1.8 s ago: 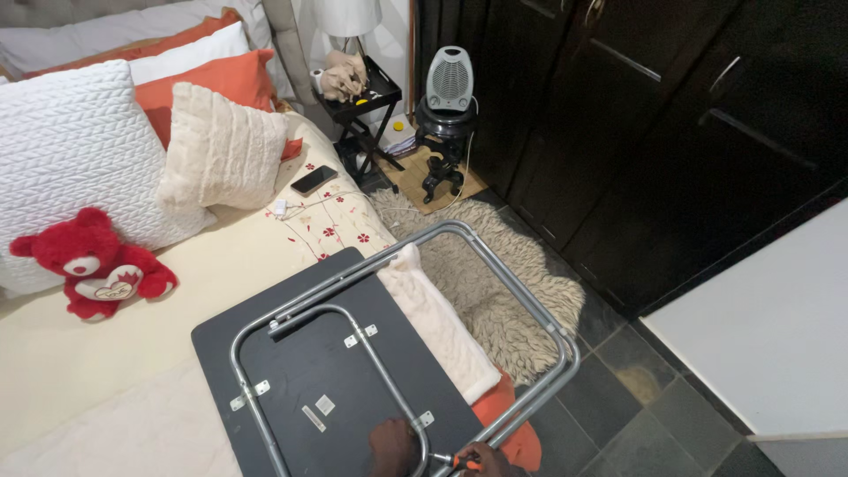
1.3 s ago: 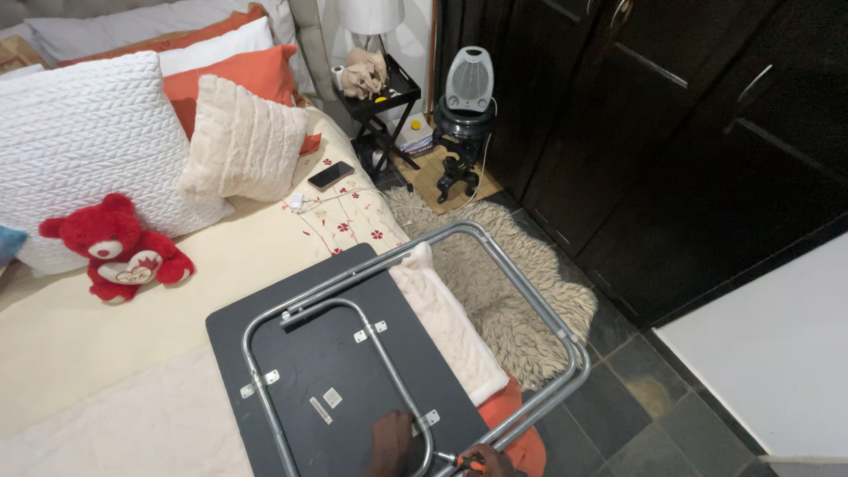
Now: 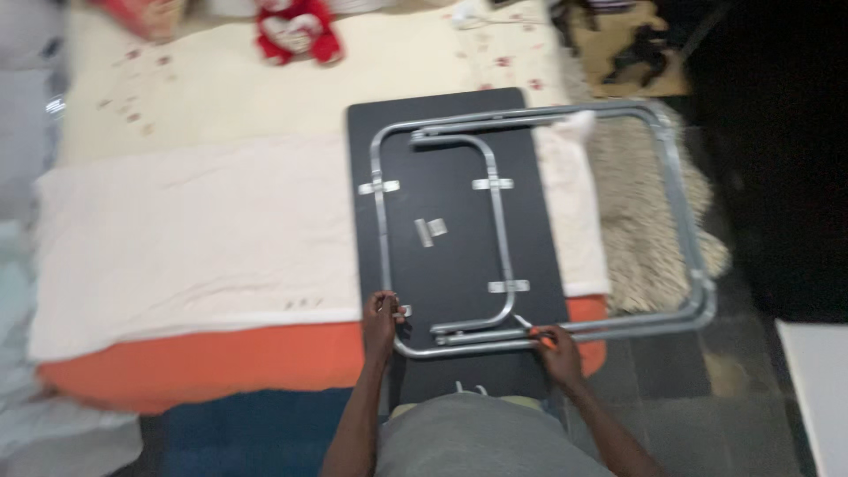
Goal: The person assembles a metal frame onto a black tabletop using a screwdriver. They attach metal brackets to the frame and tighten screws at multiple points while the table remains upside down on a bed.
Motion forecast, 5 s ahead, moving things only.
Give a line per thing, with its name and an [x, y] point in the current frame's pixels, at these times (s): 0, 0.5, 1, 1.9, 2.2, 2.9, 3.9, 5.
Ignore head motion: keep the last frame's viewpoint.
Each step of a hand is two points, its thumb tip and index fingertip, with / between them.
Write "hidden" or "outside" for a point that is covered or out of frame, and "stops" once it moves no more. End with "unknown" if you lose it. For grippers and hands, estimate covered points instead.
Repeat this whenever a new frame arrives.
orange and black screwdriver: [538, 334] [540, 330] [542, 332] [543, 329] [545, 328] [538, 299] [528, 286] [529, 297]
left hand: [388, 296]/[393, 299] [326, 311]/[326, 313] [325, 310]/[318, 312] [369, 288]/[366, 284] [451, 313]/[445, 298] [475, 290]/[478, 291] [464, 288]/[469, 289] [471, 287]/[470, 285]
right hand: [530, 342]/[533, 331] [532, 335]/[540, 326] [534, 338]/[541, 327] [538, 327]/[537, 327] [550, 323]/[545, 327] [536, 284]/[531, 292] [525, 276]/[521, 282] [537, 286]/[534, 301]

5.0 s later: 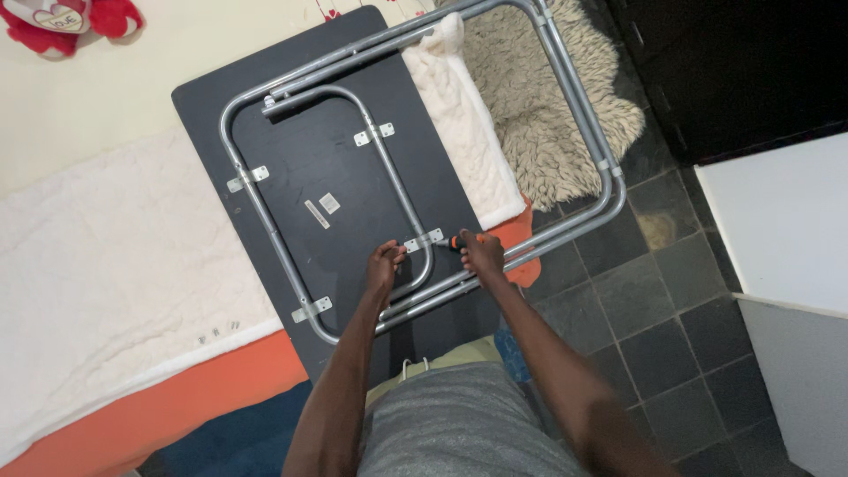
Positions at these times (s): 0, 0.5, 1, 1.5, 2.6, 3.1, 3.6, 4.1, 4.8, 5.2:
orange and black screwdriver: [457, 242] [446, 255] [443, 251] [443, 251] [442, 251] [443, 254] [471, 249] [463, 257] [506, 232] [503, 233]
left hand: [394, 248]/[395, 241] [393, 248]/[393, 241] [392, 246]/[393, 241] [397, 250]/[398, 244] [435, 306]/[411, 268] [436, 309]/[411, 268] [440, 303]/[416, 267] [433, 252]/[423, 228] [427, 236]/[423, 223] [421, 233]/[418, 229]
right hand: [463, 229]/[464, 244] [453, 255]/[451, 267] [445, 245]/[444, 266] [444, 244]/[443, 267] [435, 247]/[447, 268] [439, 252]/[451, 271] [464, 253]/[482, 260] [463, 258]/[479, 263] [501, 235]/[519, 247] [499, 233]/[516, 245]

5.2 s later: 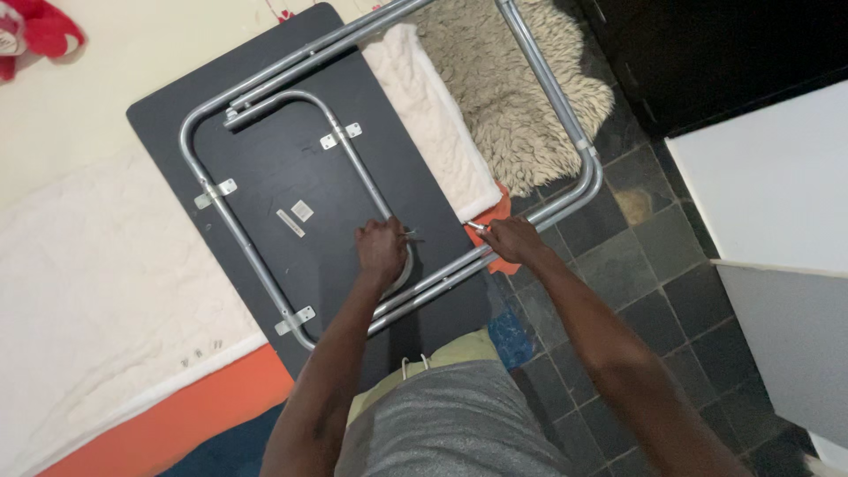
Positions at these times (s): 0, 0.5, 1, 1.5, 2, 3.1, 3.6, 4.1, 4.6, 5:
orange and black screwdriver: [484, 229] [484, 221] [429, 240] [377, 269] [314, 296] [369, 314] [369, 309] [386, 316] [396, 314] [405, 311]
silver metal bracket: [408, 236] [373, 255] [370, 261] [339, 288] [259, 330] [144, 286] stops
left hand: [400, 237]/[397, 233] [366, 244]/[370, 241] [364, 258]/[362, 250] [321, 293]/[326, 288] [246, 329]/[256, 322] [148, 294]/[151, 287] [148, 309]/[147, 305] [250, 353]/[238, 347] [324, 351]/[297, 343] [336, 344]/[317, 340]
right hand: [480, 230]/[499, 241] [480, 223]/[498, 233] [415, 254]/[420, 245] [365, 283]/[374, 287] [297, 310]/[315, 307] [357, 325]/[365, 318] [358, 321]/[366, 319] [380, 330]/[385, 319] [398, 327]/[393, 314] [407, 321]/[405, 308]

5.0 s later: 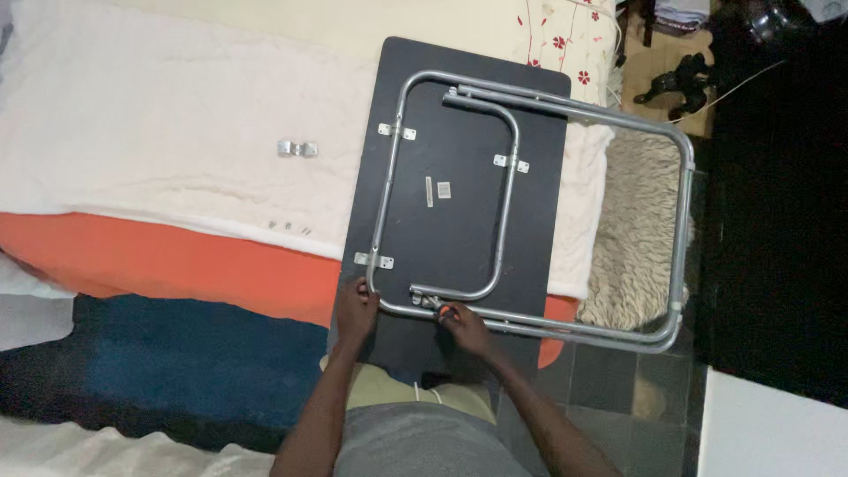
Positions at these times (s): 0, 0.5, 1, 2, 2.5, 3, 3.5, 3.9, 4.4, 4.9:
orange and black screwdriver: [443, 310] [405, 274] [379, 248] [380, 253] [376, 256] [372, 255] [400, 225] [433, 206] [445, 213] [447, 188]
left hand: [377, 294]/[364, 282] [365, 281]/[341, 275] [376, 281]/[339, 266] [379, 285]/[343, 267] [381, 287]/[343, 267] [383, 286]/[344, 266] [381, 284]/[343, 267] [379, 283]/[341, 263] [390, 213]/[365, 178] [395, 229]/[378, 180]
right hand: [441, 318]/[443, 309] [403, 281]/[411, 280] [369, 252]/[387, 253] [375, 253]/[393, 264] [369, 253]/[391, 262] [368, 256]/[385, 267] [397, 226]/[415, 237] [427, 204]/[442, 219] [445, 213]/[457, 226] [447, 192]/[450, 197]

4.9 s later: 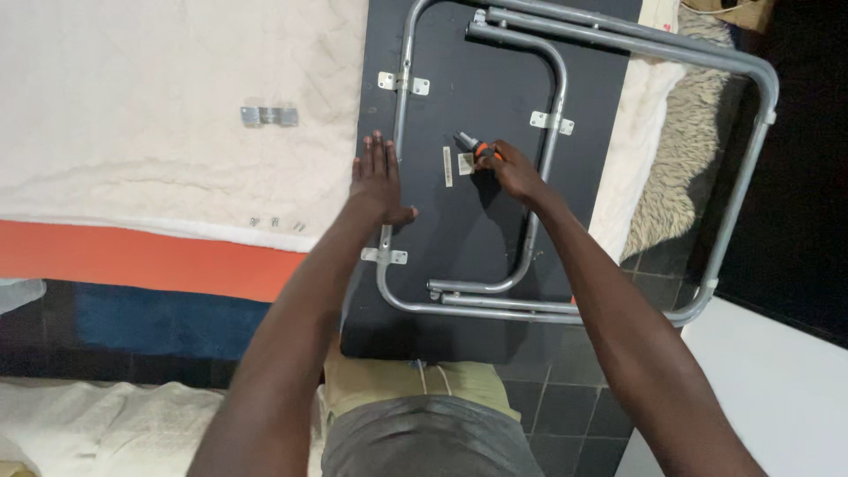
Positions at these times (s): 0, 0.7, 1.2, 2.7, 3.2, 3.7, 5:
orange and black screwdriver: [480, 150] [507, 146] [509, 146] [496, 140] [480, 132] [452, 83] [446, 82]
left hand: [414, 212]/[387, 139] [357, 333]/[341, 309] [365, 357]/[348, 310] [426, 161]/[389, 109] [425, 161]/[386, 111] [432, 162]/[392, 106] [422, 150]/[388, 98]
right hand: [482, 159]/[482, 159] [504, 156]/[491, 158] [507, 157]/[495, 160] [495, 150]/[488, 152] [487, 130]/[484, 153] [459, 84]/[458, 104] [455, 83]/[449, 104]

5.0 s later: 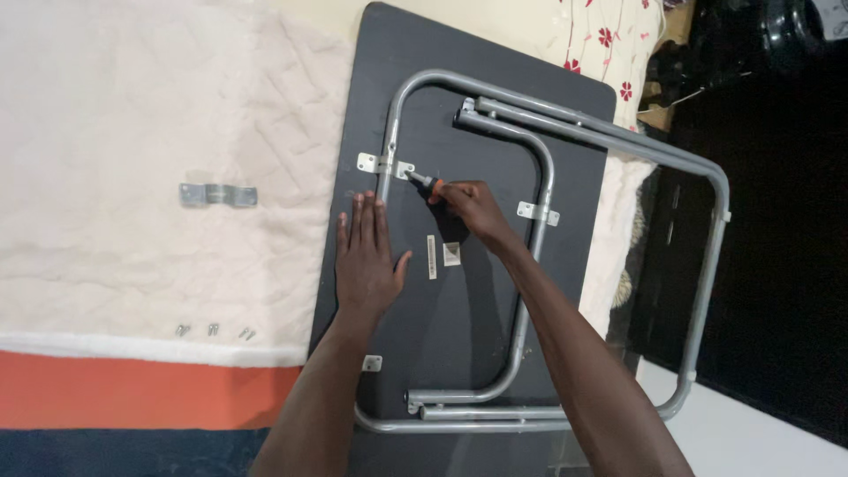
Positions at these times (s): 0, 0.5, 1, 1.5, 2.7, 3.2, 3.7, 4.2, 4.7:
orange and black screwdriver: [433, 184] [433, 191] [429, 186] [411, 171] [410, 181] stops
right hand: [443, 187]/[434, 205] [442, 192]/[433, 206] [436, 181]/[431, 202] [417, 170]/[442, 174] [404, 181]/[437, 196] [415, 190]/[448, 187] [410, 177]/[455, 184] [413, 179]/[443, 186] [410, 181]/[444, 187]

